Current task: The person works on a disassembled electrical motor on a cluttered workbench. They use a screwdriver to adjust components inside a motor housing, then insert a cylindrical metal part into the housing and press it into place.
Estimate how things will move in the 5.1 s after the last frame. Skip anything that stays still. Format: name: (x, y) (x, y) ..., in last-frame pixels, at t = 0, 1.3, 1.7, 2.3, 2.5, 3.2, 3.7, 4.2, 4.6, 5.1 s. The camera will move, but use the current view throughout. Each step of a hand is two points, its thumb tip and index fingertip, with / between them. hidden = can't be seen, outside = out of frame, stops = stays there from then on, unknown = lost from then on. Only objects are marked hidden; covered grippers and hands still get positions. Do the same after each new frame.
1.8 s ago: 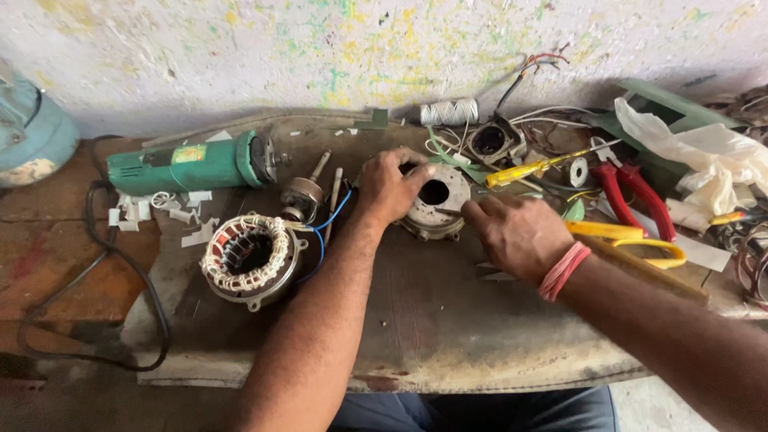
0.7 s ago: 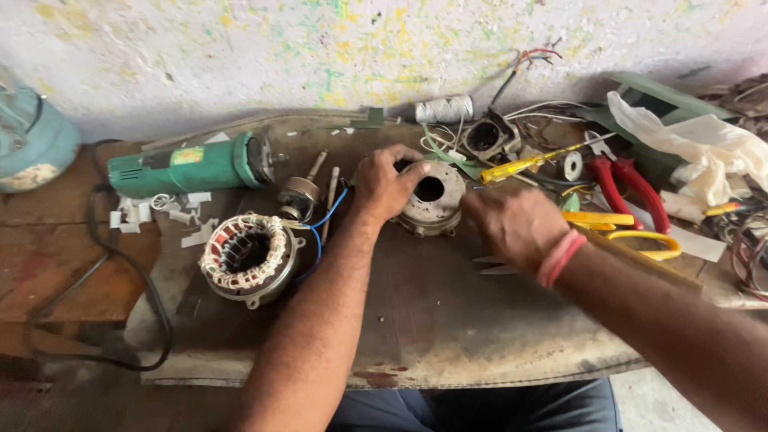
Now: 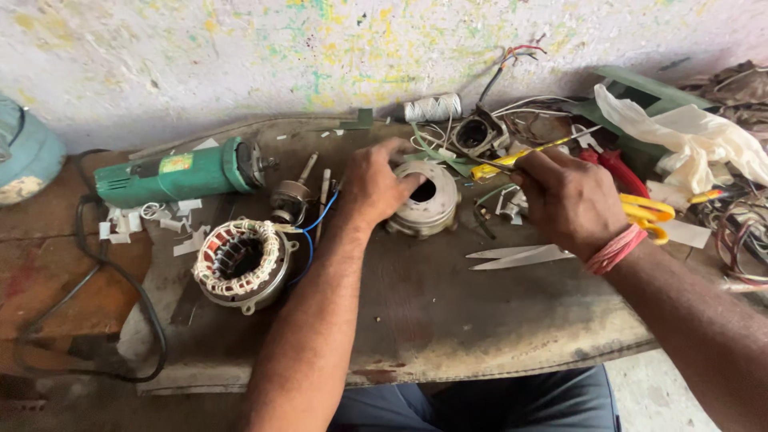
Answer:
round silver motor housing cover: (426, 197) (433, 201) (432, 199) (431, 201) (430, 202) (432, 202) (431, 203) (434, 201) (433, 201) (443, 204)
small yellow-handled scissors: (631, 210) (575, 206) (572, 210) (577, 211) (576, 210) (571, 208) (572, 209) (571, 206) (569, 209) (604, 186)
left hand: (422, 175)/(412, 149) (420, 169)/(419, 160) (419, 168)/(420, 160) (419, 170)/(420, 162) (420, 169)/(419, 161) (422, 169)/(420, 161) (421, 170)/(420, 161) (421, 169)/(420, 161) (421, 168)/(420, 161) (483, 207)/(470, 170)
right hand: (515, 175)/(519, 169) (482, 208)/(481, 193) (478, 218)/(473, 204) (480, 216)/(483, 201) (483, 209)/(482, 198) (475, 219)/(478, 206) (474, 221)/(480, 207) (479, 226)/(473, 208) (477, 227)/(472, 207) (509, 194)/(497, 178)

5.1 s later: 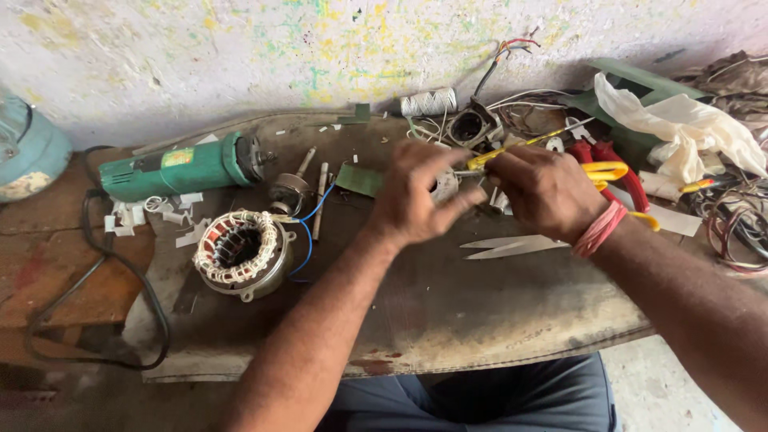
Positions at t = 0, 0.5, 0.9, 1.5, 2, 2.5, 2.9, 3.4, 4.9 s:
round silver motor housing cover: (443, 187) (443, 187) (443, 187) (429, 188) stops
small yellow-handled scissors: (593, 173) (602, 174) (606, 169) (566, 188) (570, 197) (570, 198) (566, 198) (588, 225) (673, 210)
left hand: (475, 195)/(462, 159) (437, 195)/(435, 195) (450, 228)/(394, 153) (433, 222)/(422, 154) (432, 224)/(422, 155) (433, 224)/(422, 156) (435, 221)/(421, 153) (453, 252)/(458, 226) (395, 215)/(434, 185)
right hand: (501, 183)/(489, 167) (494, 190)/(484, 179) (514, 171)/(498, 158) (477, 196)/(472, 178) (474, 205)/(462, 186) (472, 207)/(474, 190) (478, 221)/(462, 201) (485, 253)/(479, 239) (536, 214)/(532, 200)

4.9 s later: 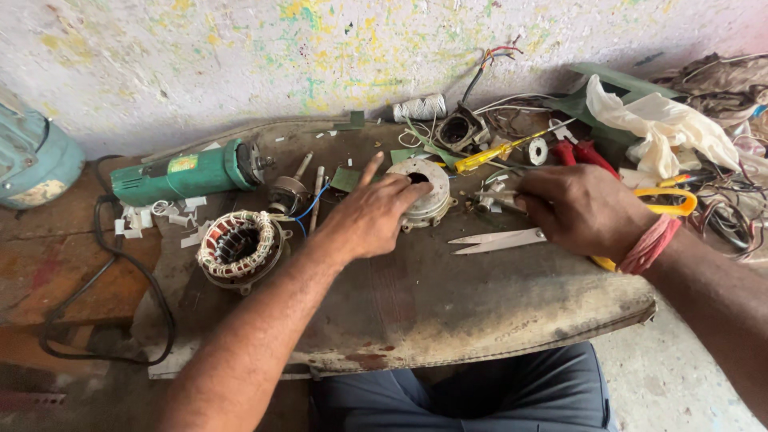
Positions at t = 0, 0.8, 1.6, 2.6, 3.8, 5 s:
small yellow-handled scissors: (649, 200) (565, 174) (546, 201) (584, 193) (554, 195) (544, 198)
left hand: (390, 214)/(426, 185) (429, 238)/(400, 160) (429, 233)/(396, 165) (436, 225)/(387, 163) stops
right hand: (521, 209)/(517, 196) (482, 196)/(467, 173) (463, 218)/(451, 200) (476, 176)/(481, 173) (468, 213)/(459, 196) (453, 217)/(449, 199)

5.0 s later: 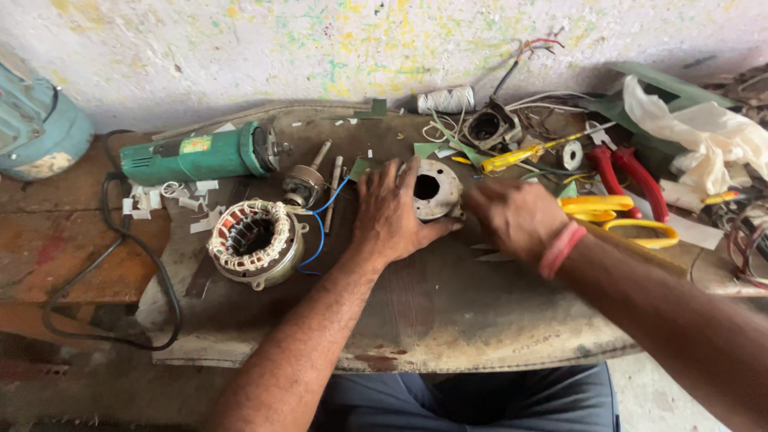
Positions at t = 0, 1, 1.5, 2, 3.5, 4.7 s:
small yellow-handled scissors: (577, 208) (573, 211) (571, 216) (611, 201) (619, 215) (574, 197)
left hand: (456, 228)/(413, 157) (455, 231)/(413, 155) (453, 231)/(416, 159) (465, 235)/(431, 153) (428, 223)/(416, 146) (459, 223)/(414, 157)
right hand: (476, 221)/(474, 202) (471, 219)/(463, 200) (481, 227)/(472, 202) (493, 207)/(489, 189) (525, 215)/(513, 189) (486, 207)/(479, 191)

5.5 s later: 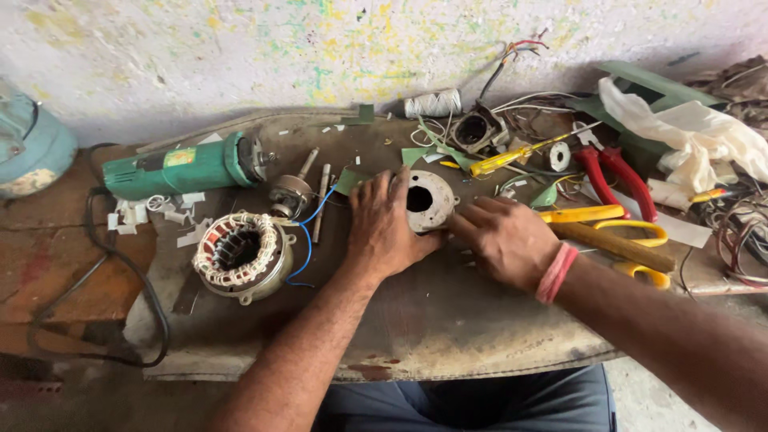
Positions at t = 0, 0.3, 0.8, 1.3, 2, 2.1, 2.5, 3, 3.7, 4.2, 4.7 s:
round silver motor housing cover: (425, 202) (425, 203) (429, 222) stops
small yellow-handled scissors: (560, 216) (661, 182) (637, 218) (635, 221) (649, 223) (647, 214) (559, 183) (547, 181) (547, 190) stops
small cylindrical metal part with center hole: (558, 156) (558, 156) (558, 156) (515, 160) (449, 166) (439, 166) stops
left hand: (442, 241)/(402, 166) (453, 230)/(420, 163) (533, 160)/(547, 146) (550, 146)/(553, 134) (452, 186)/(455, 144) (448, 192)/(448, 143) (444, 185)/(432, 141) (448, 188)/(441, 147) stops
right hand: (472, 239)/(456, 216) (565, 170)/(548, 156) (547, 217)/(539, 199) (547, 218)/(539, 198) (555, 215)/(547, 196) (557, 209)/(540, 184) (469, 158)/(466, 146) (460, 172)/(457, 158) (461, 183)/(453, 154) (454, 206)/(445, 169) (459, 207)/(448, 169)

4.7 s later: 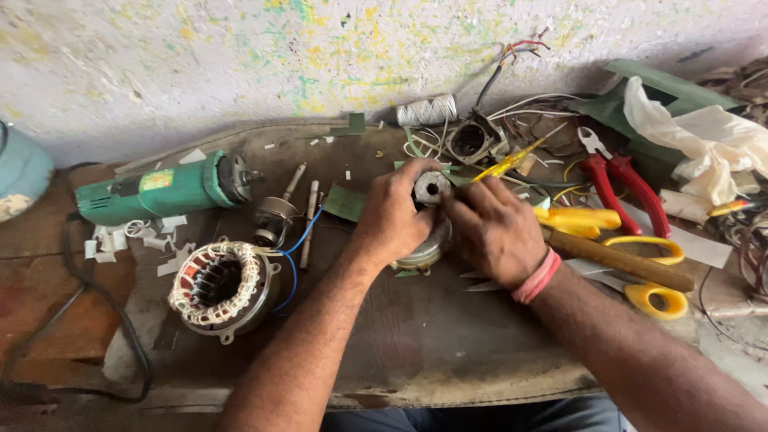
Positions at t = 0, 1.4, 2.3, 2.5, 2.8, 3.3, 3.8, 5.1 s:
left hand: (441, 207)/(438, 167) (435, 208)/(440, 167) (436, 208)/(440, 170) (435, 209)/(439, 172) (439, 213)/(439, 171) (423, 208)/(441, 161) (427, 214)/(437, 171) (435, 215)/(439, 175)
right hand: (457, 231)/(443, 191) (461, 215)/(451, 191) (457, 226)/(449, 194) (463, 209)/(455, 185) (471, 201)/(463, 180) (473, 197)/(474, 181) (463, 197)/(463, 185) (457, 212)/(457, 198)

